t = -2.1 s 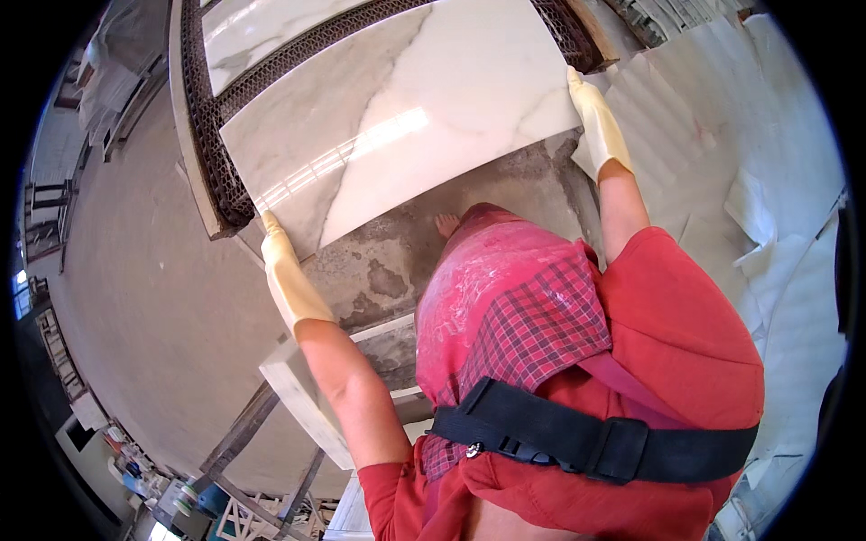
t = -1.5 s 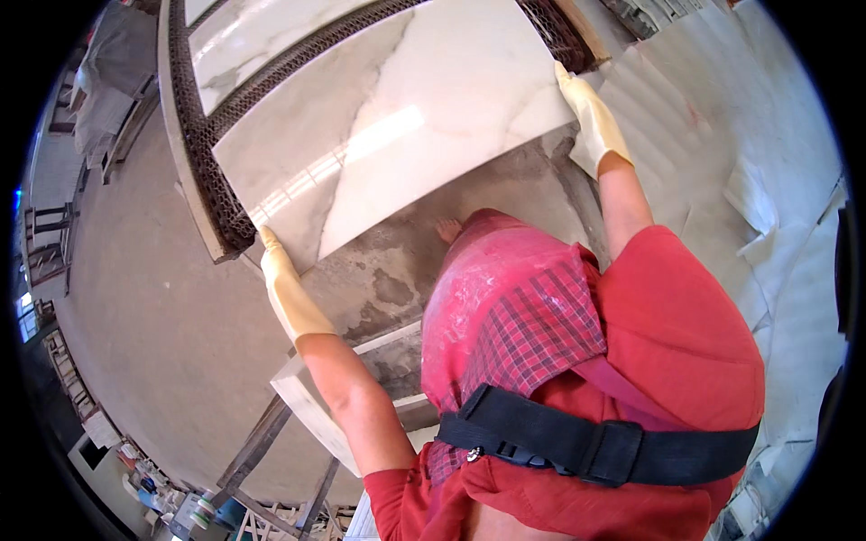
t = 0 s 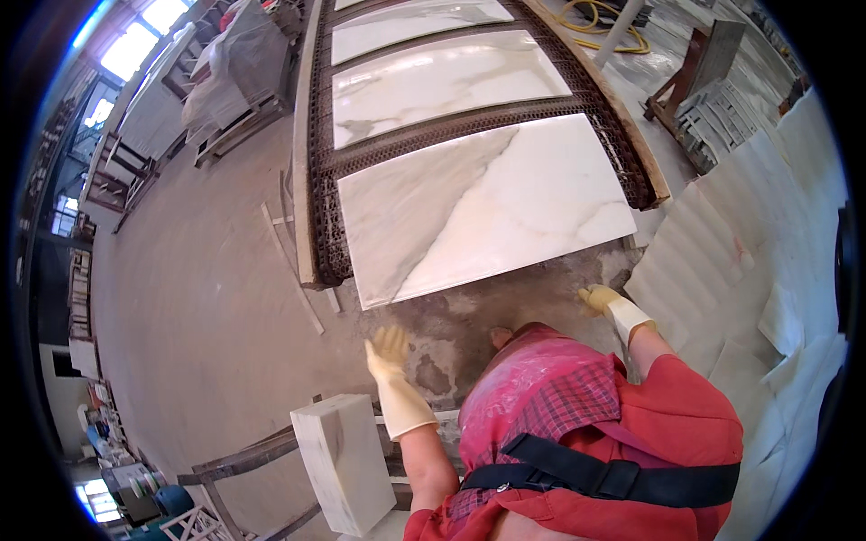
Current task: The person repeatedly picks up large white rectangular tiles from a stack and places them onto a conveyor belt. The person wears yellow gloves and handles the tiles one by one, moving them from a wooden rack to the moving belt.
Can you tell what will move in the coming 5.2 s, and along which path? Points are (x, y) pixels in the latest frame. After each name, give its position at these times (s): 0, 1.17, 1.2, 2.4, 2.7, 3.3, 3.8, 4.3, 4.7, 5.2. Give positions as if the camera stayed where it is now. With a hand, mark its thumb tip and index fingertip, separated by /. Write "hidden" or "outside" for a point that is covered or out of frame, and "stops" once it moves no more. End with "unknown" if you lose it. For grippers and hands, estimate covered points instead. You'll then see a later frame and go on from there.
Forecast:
white marble tile with gold corner patch: (363, 460) (363, 460) (363, 460) (363, 460) (363, 460) (363, 460) (363, 460) (372, 467) (374, 467) (384, 465)
left hand: (365, 340)/(383, 326) (418, 470)/(426, 462) (418, 471)/(426, 462) (445, 467)/(451, 461) (461, 469)/(467, 464) (397, 506)/(403, 503) (363, 536)/(380, 540) (361, 535)/(373, 539) (365, 536)/(370, 540) (375, 537)/(376, 536)
right hand: (579, 289)/(578, 298) (404, 272)/(397, 279) (404, 272)/(397, 279) (467, 329)/(468, 333) (431, 361)/(439, 362) (318, 453)/(305, 455) stops

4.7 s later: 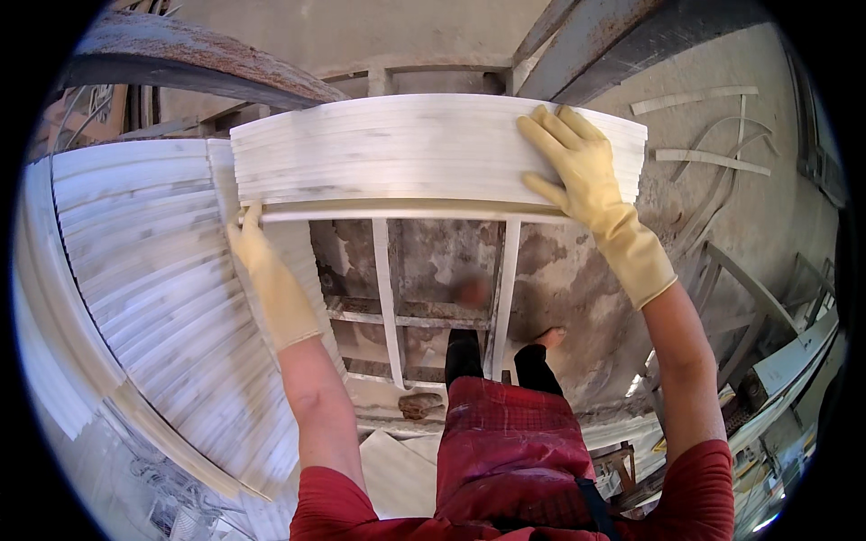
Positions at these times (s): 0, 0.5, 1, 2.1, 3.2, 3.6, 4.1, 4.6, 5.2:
white marble tile with gold corner patch: (436, 211) (437, 221) (451, 212) (520, 386) (647, 427) (661, 420) (661, 413) (651, 379) (666, 414)
left hand: (254, 202)/(247, 206) (258, 218)/(257, 206) (262, 221)/(269, 218) (407, 376)/(407, 382) (745, 438)/(742, 435) (766, 429)/(756, 419) (770, 412)/(762, 395) (725, 424)/(722, 400) (713, 428)/(696, 401)
right hand: (535, 173)/(528, 123) (540, 162)/(535, 123) (603, 251)/(607, 226) (628, 437)/(615, 435) (631, 508)/(631, 509) (636, 510)/(639, 507) (657, 510)/(660, 505) (659, 496)/(654, 494) (624, 518)/(622, 511)

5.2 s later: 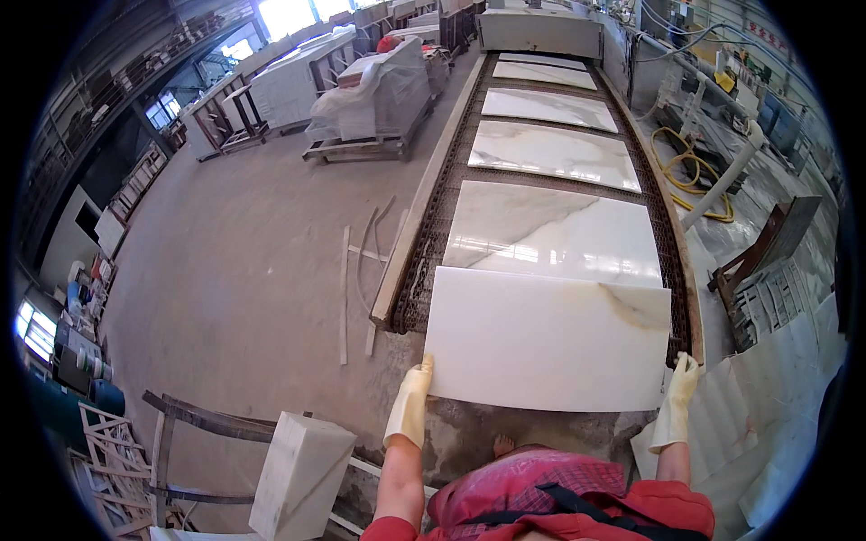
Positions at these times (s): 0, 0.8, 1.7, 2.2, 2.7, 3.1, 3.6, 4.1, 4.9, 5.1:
white marble tile with gold corner patch: (549, 339) (551, 344) (540, 348) (542, 347) (548, 341) (548, 336) (548, 331) (546, 329) (532, 319) (532, 319)
left hand: (431, 352)/(429, 369) (429, 349)/(425, 369) (418, 352)/(413, 369) (422, 349)/(417, 368) (428, 346)/(421, 364) (427, 343)/(420, 361) (428, 338)/(425, 357) (422, 351)/(432, 372) (385, 491)/(399, 491) (378, 503)/(391, 504)
right hand: (684, 351)/(680, 354) (656, 367)/(653, 378) (662, 369)/(657, 383) (664, 368)/(659, 380) (663, 362)/(660, 375) (663, 354)/(662, 368) (663, 364)/(661, 376) (671, 392)/(652, 389) (539, 431)/(534, 436) (529, 436)/(525, 442)

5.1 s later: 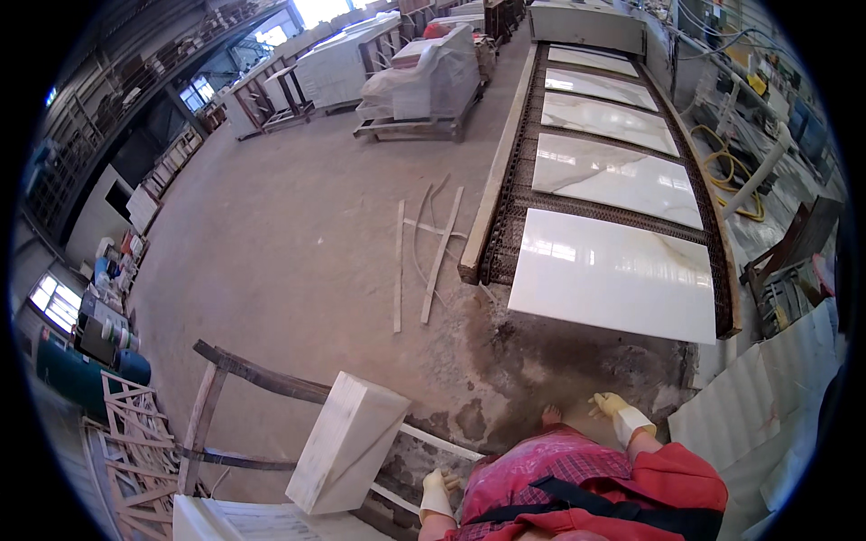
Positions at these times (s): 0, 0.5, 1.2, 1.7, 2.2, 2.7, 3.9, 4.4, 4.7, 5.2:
left hand: (437, 467)/(449, 468) (439, 458)/(448, 458) (436, 448)/(444, 448) (462, 386)/(457, 381) (503, 418)/(496, 405) (387, 536)/(376, 522) (400, 494)/(404, 489) (398, 485)/(403, 479) (399, 501)/(403, 497) (390, 505)/(394, 501)
right hand: (594, 394)/(588, 401) (573, 391)/(567, 398) (560, 387)/(555, 393) (559, 380)/(555, 386) (563, 350)/(562, 359) (563, 332)/(566, 340) (480, 399)/(485, 404) (494, 403)/(497, 409) (480, 417)/(485, 421) (343, 421)/(336, 416)

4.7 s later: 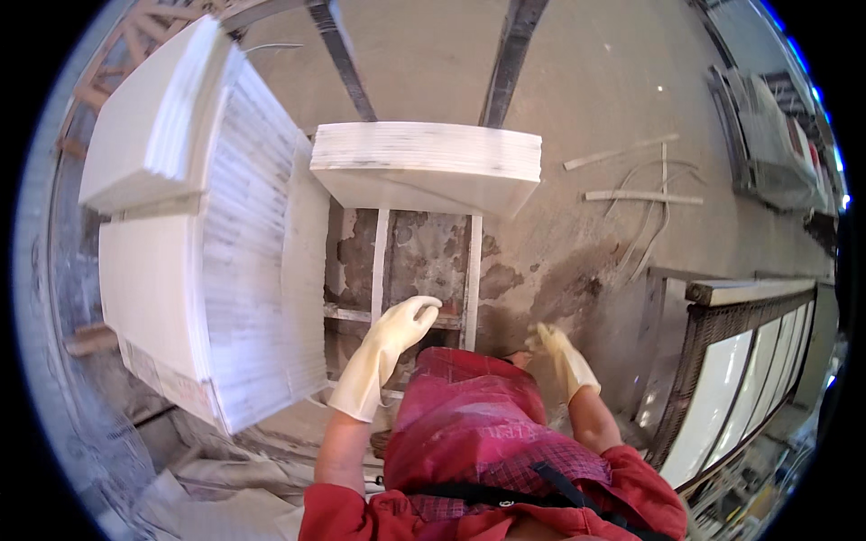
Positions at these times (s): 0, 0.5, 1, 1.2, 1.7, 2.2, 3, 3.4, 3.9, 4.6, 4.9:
white marble tile with diagonal brown vein: (422, 192) (422, 192) (422, 192) (422, 192) (422, 192) (422, 192) (414, 195) (413, 200) (424, 224) (435, 224) (440, 239)
left hand: (434, 309)/(434, 303) (395, 272)/(400, 270) (324, 185)/(312, 198) (317, 165)/(301, 179) (315, 163)/(302, 180) (319, 160)/(308, 175) (317, 163)/(307, 174) (313, 172)/(304, 179) (308, 202)/(307, 199) (314, 202)/(315, 196) (315, 229)/(316, 223)
right hand: (539, 321)/(531, 325) (487, 166)/(487, 153) (463, 139)/(460, 119) (463, 139)/(460, 119) (463, 141)/(461, 121) (463, 141)/(460, 121) (463, 141)/(459, 122) (463, 141)/(459, 122) (442, 136)/(442, 116) (546, 227)/(542, 215) (535, 237)/(526, 235)

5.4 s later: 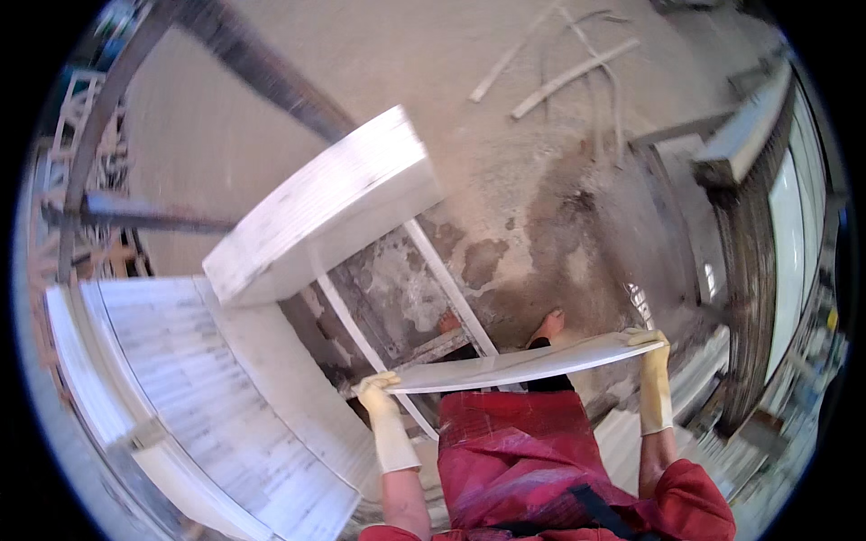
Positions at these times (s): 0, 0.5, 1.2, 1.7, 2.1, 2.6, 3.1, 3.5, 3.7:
white marble tile with diagonal brown vein: (521, 365) (651, 381) (731, 344) (731, 328) (725, 319) (718, 317) (733, 323) (729, 316) (727, 316)
left hand: (381, 384)/(383, 381) (516, 308)/(519, 297) (768, 233)/(771, 235) (781, 213)/(776, 212) (791, 196)/(785, 181) (698, 266)/(674, 258) (693, 250)/(681, 258) (692, 241)/(683, 251) (697, 246)/(686, 251)
right hand: (645, 331)/(635, 340) (714, 398)/(706, 405) (751, 423)/(753, 416) (762, 406)/(768, 391) (766, 387)/(772, 388) (764, 377)/(765, 382) (750, 418)/(748, 420) (725, 428)/(708, 427) (721, 425)/(706, 424)

